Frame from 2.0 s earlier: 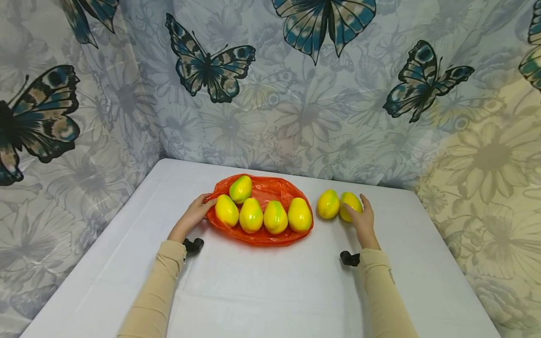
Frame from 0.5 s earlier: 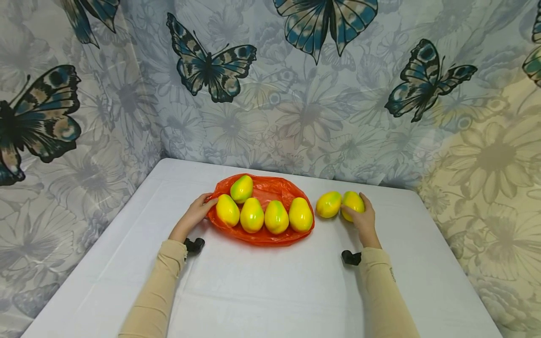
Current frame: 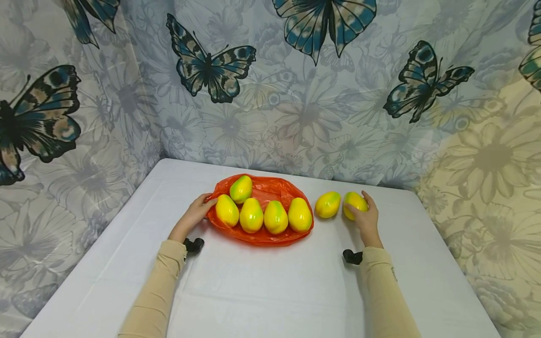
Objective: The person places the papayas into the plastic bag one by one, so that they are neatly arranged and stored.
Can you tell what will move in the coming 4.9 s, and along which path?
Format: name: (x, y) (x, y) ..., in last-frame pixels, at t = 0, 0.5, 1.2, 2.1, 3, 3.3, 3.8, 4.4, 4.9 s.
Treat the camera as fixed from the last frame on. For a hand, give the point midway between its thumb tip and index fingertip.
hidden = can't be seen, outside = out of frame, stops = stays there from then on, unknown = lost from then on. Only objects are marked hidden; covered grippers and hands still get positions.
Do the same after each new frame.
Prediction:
yellow-green papaya: (355, 205) (357, 195) (337, 180) (307, 174) (281, 175) (275, 176) (269, 180) (264, 185) (263, 188)
right hand: (364, 197) (366, 188) (345, 173) (314, 167) (287, 167) (281, 168) (274, 171) (270, 177) (267, 179)

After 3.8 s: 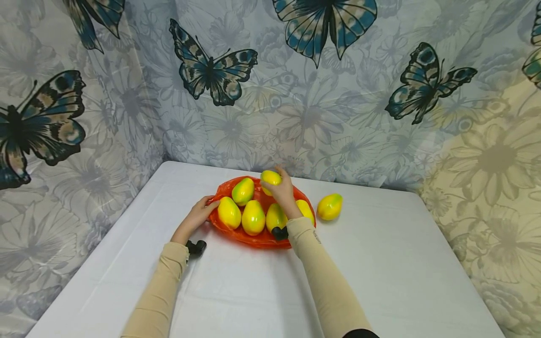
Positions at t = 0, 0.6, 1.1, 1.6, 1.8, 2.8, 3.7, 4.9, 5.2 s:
yellow-green papaya: (270, 182) (266, 187) (265, 190) stops
right hand: (276, 173) (272, 179) (269, 181) (271, 181) (273, 179) (299, 175) (332, 188) (337, 200) (337, 199)

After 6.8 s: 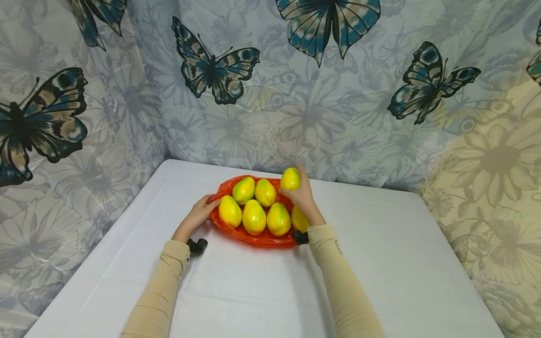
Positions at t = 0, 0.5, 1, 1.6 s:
yellow-green papaya: (290, 180) (286, 185) (285, 188) (286, 192)

